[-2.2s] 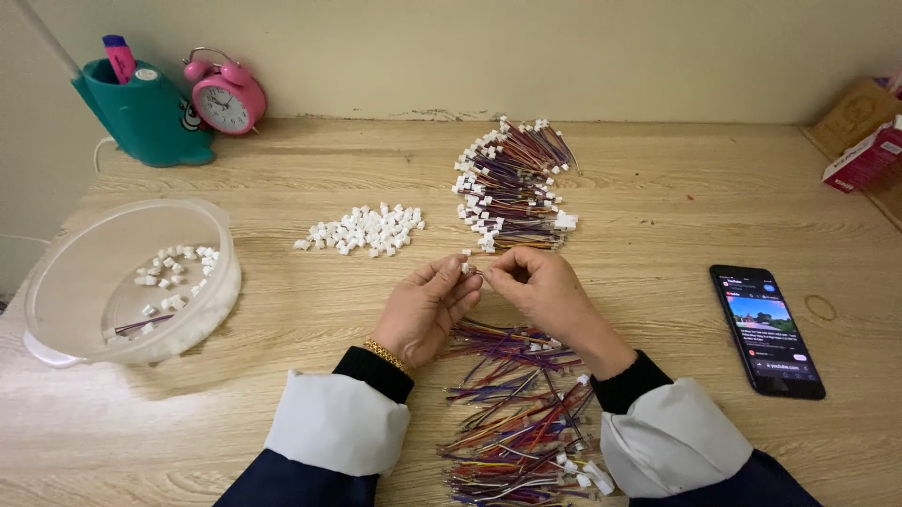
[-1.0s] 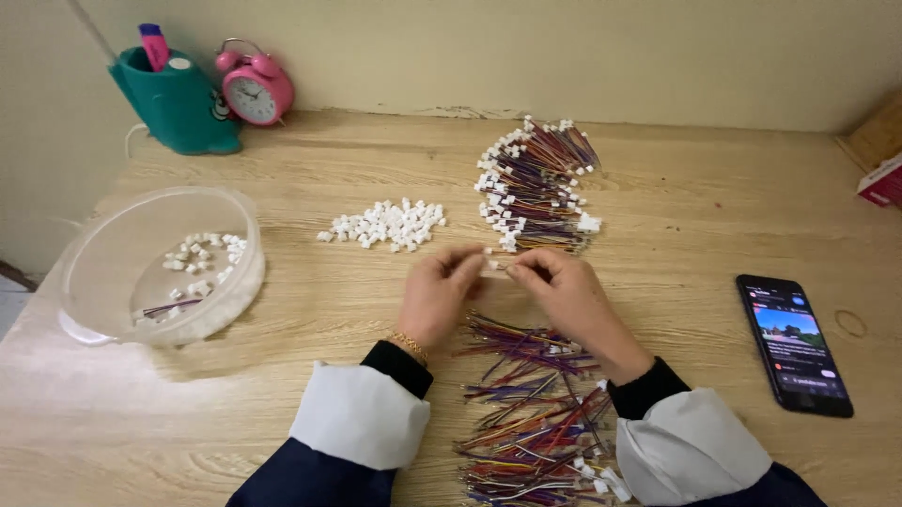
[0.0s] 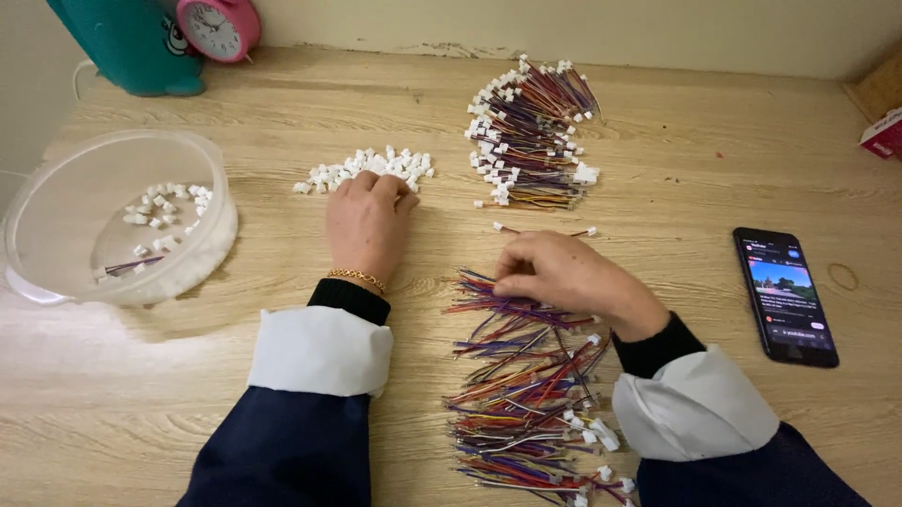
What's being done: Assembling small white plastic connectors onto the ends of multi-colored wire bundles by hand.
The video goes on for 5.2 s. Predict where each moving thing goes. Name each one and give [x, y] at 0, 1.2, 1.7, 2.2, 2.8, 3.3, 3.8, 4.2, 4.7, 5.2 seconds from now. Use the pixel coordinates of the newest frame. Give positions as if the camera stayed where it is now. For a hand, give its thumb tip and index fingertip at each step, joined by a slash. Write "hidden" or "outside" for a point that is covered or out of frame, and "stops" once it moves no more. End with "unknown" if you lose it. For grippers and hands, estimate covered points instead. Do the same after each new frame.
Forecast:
white plastic connector: hidden [474, 219] [479, 222] [482, 224] [482, 225] [482, 226] [483, 227] [481, 226] [494, 226] [500, 231]
thin colored wire bundle: hidden [494, 221] [496, 225] [498, 225] [495, 227] [494, 228] [493, 229] [492, 227] [511, 230] [519, 233]
left hand: [412, 200]/[401, 194] [474, 226]/[477, 208] [477, 227]/[480, 213] [480, 229]/[482, 213] [482, 230]/[478, 208] [484, 232]/[480, 207] [486, 231]/[487, 206] [482, 233]/[477, 206] [392, 207]/[374, 192] [386, 201]/[379, 193]
right hand: [491, 285]/[500, 286] [512, 224]/[504, 224] [512, 225]/[505, 223] [512, 225]/[507, 224] [504, 228]/[503, 229] [505, 231]/[502, 232] [504, 231]/[502, 230] [505, 228]/[500, 228] [515, 231]/[516, 226] [494, 281]/[501, 274]

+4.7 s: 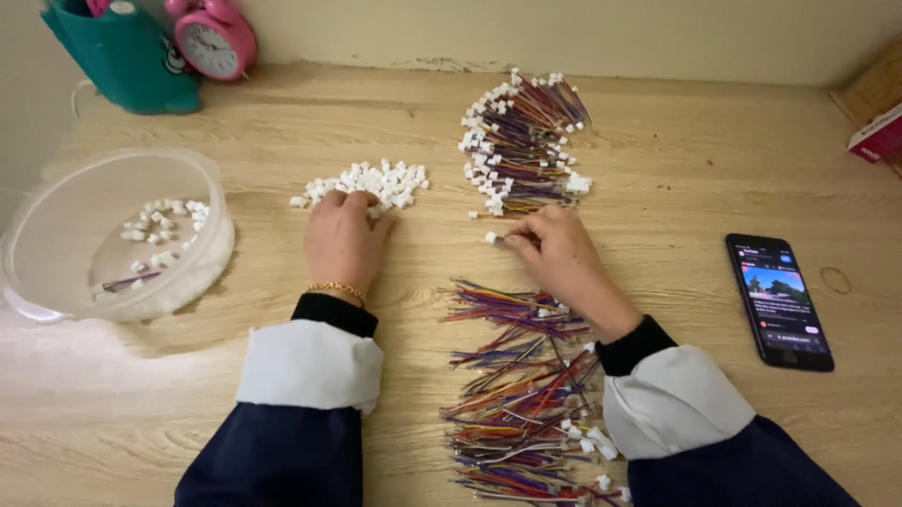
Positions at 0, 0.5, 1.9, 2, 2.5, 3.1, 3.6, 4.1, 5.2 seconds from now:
white plastic connector: hidden hidden [476, 243] [476, 242] [470, 239] [471, 241] [476, 245] [479, 250] [494, 243]
left hand: [388, 220]/[370, 206] [382, 214]/[376, 207] [476, 244]/[478, 247] [476, 241]/[480, 244] [466, 242]/[473, 223] [465, 240]/[474, 221] [469, 245]/[477, 227] [475, 252]/[481, 230] [400, 208]/[403, 206]
right hand: [510, 242]/[511, 237] [490, 292]/[497, 285] [497, 243]/[497, 251] [498, 239]/[492, 244] [499, 240]/[495, 245] [499, 237]/[495, 245] [503, 243]/[499, 247] [499, 244]/[499, 250] [486, 279]/[490, 278]

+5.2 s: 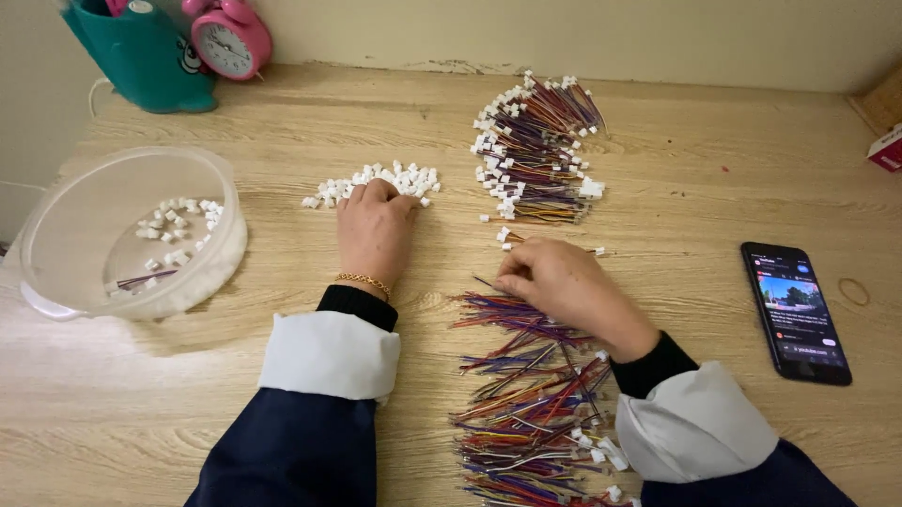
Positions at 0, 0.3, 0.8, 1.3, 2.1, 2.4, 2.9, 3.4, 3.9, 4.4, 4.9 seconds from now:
thin colored wire bundle: [488, 283] [490, 283] [498, 234] [499, 242] [505, 236] stops
left hand: [412, 208]/[415, 206] [409, 209]/[410, 206] [414, 209]/[414, 198] [430, 205]/[430, 201] [485, 234]/[491, 222] [473, 225]/[485, 217] [476, 237]/[482, 220] [481, 243]/[487, 225] [488, 253]/[494, 225] [484, 250]/[491, 226] [476, 242]/[479, 216]
right hand: [499, 282]/[503, 281] [497, 287]/[507, 287] [511, 243]/[510, 249] [506, 247]/[499, 246] [516, 241]/[512, 245] [514, 243]/[511, 247] [512, 246]/[510, 251] [515, 247]/[512, 253] [517, 255]/[516, 259] [514, 253]/[512, 258] [519, 248]/[513, 250]

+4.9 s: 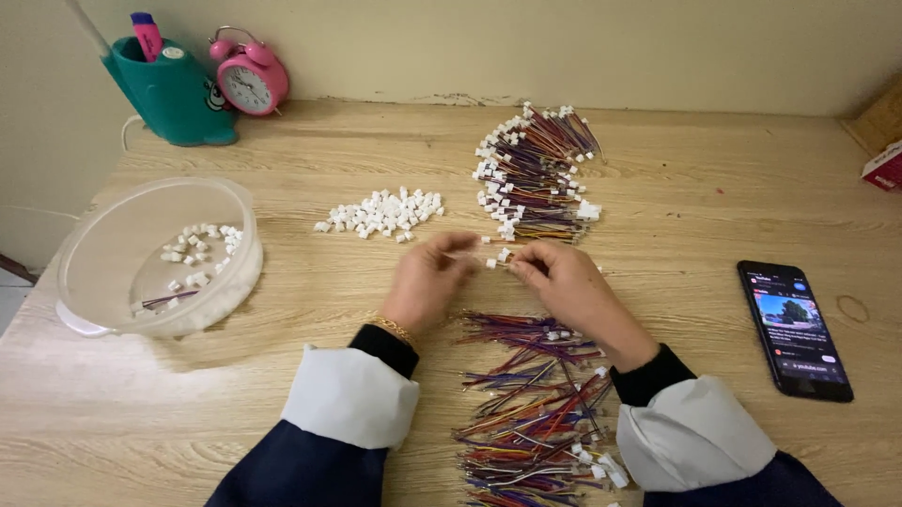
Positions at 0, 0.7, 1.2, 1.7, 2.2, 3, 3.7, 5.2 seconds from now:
white plastic connector: [490, 263] [507, 262] [509, 242] [504, 255] hidden hidden hidden hidden
thin colored wire bundle: [506, 265] [521, 265] [524, 242] [545, 250] hidden hidden hidden hidden
thin colored wire bundle: hidden hidden hidden [502, 319] [511, 273] [500, 271] [494, 253] [495, 265]
left hand: [477, 265]/[479, 240] [410, 236]/[412, 233] [412, 237]/[412, 233] [409, 236]/[414, 230] [453, 250]/[464, 240] [489, 261]/[491, 249] [476, 252]/[486, 240] [476, 247]/[489, 250]
right hand: [518, 270]/[512, 272] [529, 274]/[530, 269] [527, 249]/[531, 240] [507, 324]/[512, 321] [524, 279]/[523, 283] [511, 268]/[510, 272] [503, 257]/[499, 260] [508, 265]/[504, 269]

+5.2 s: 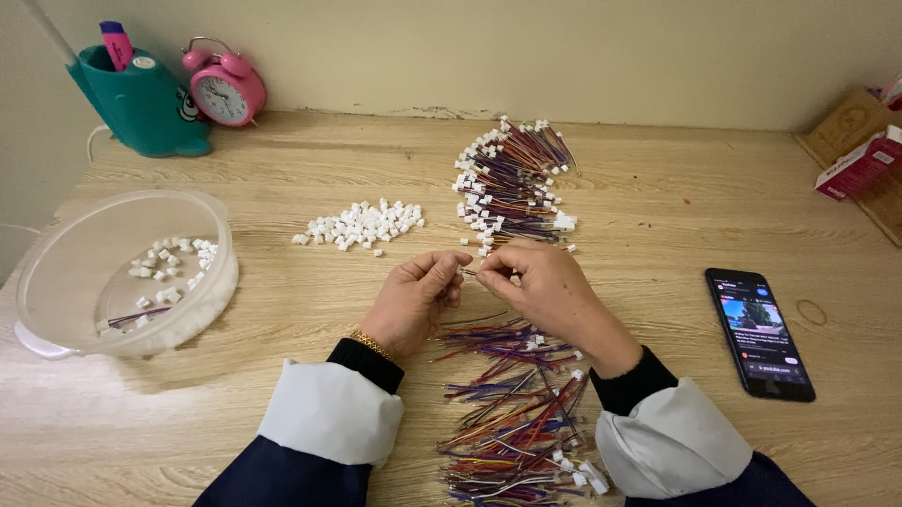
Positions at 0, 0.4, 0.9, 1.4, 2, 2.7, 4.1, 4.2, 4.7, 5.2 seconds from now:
white plastic connector: [461, 269] [462, 270] [467, 268] [487, 263] [485, 267] hidden hidden hidden hidden hidden
thin colored wire bundle: [472, 273] [472, 274] [472, 273] [500, 262] [517, 263] hidden hidden hidden hidden hidden
thin colored wire bundle: hidden hidden hidden hidden [480, 322] [479, 274] stops
left hand: [453, 256]/[466, 259] [456, 258]/[467, 259] [458, 257]/[464, 257] [385, 251]/[380, 241] [380, 257]/[377, 252] [445, 263]/[456, 259] [451, 263]/[462, 251] [451, 264]/[461, 251] [448, 258]/[458, 255] [450, 259]/[460, 258]
right hand: [485, 273]/[481, 278] [482, 273]/[482, 280] [476, 273]/[475, 277] [506, 263]/[507, 259] [487, 318]/[491, 316] [503, 286]/[504, 294] [488, 266]/[485, 271] stops

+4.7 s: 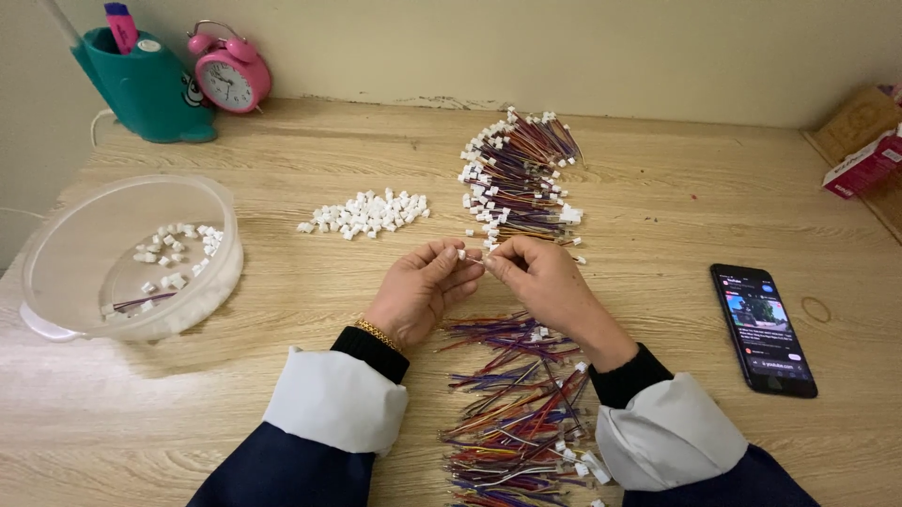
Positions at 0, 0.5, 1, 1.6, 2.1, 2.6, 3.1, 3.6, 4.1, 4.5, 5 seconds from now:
white plastic connector: [461, 253] [465, 257] [466, 258] [467, 258] [471, 259] [472, 260] [476, 262] [493, 257] stops
thin colored wire bundle: [478, 261] [481, 259] [481, 261] [482, 261] [484, 260] [486, 263] [485, 265] [505, 256] [507, 260] [538, 259] hidden
thin colored wire bundle: hidden hidden hidden hidden hidden hidden hidden hidden hidden [485, 331] [491, 275]
left hand: [454, 248]/[463, 245] [455, 249]/[465, 249] [456, 249]/[466, 249] [458, 249]/[467, 251] [461, 251]/[466, 251] [462, 253]/[469, 251] [469, 256]/[474, 253] [420, 228]/[422, 217] [428, 217]/[424, 215] [428, 224]/[420, 221] [456, 276]/[468, 266]
right hand: [492, 260]/[488, 266] [492, 260]/[490, 266] [492, 261]/[490, 267] [493, 261]/[490, 266] [494, 261]/[495, 265] [492, 266]/[497, 272] [490, 267]/[492, 270] [511, 256]/[510, 252] [509, 269]/[505, 262] [487, 326]/[494, 325] [512, 283]/[508, 286]

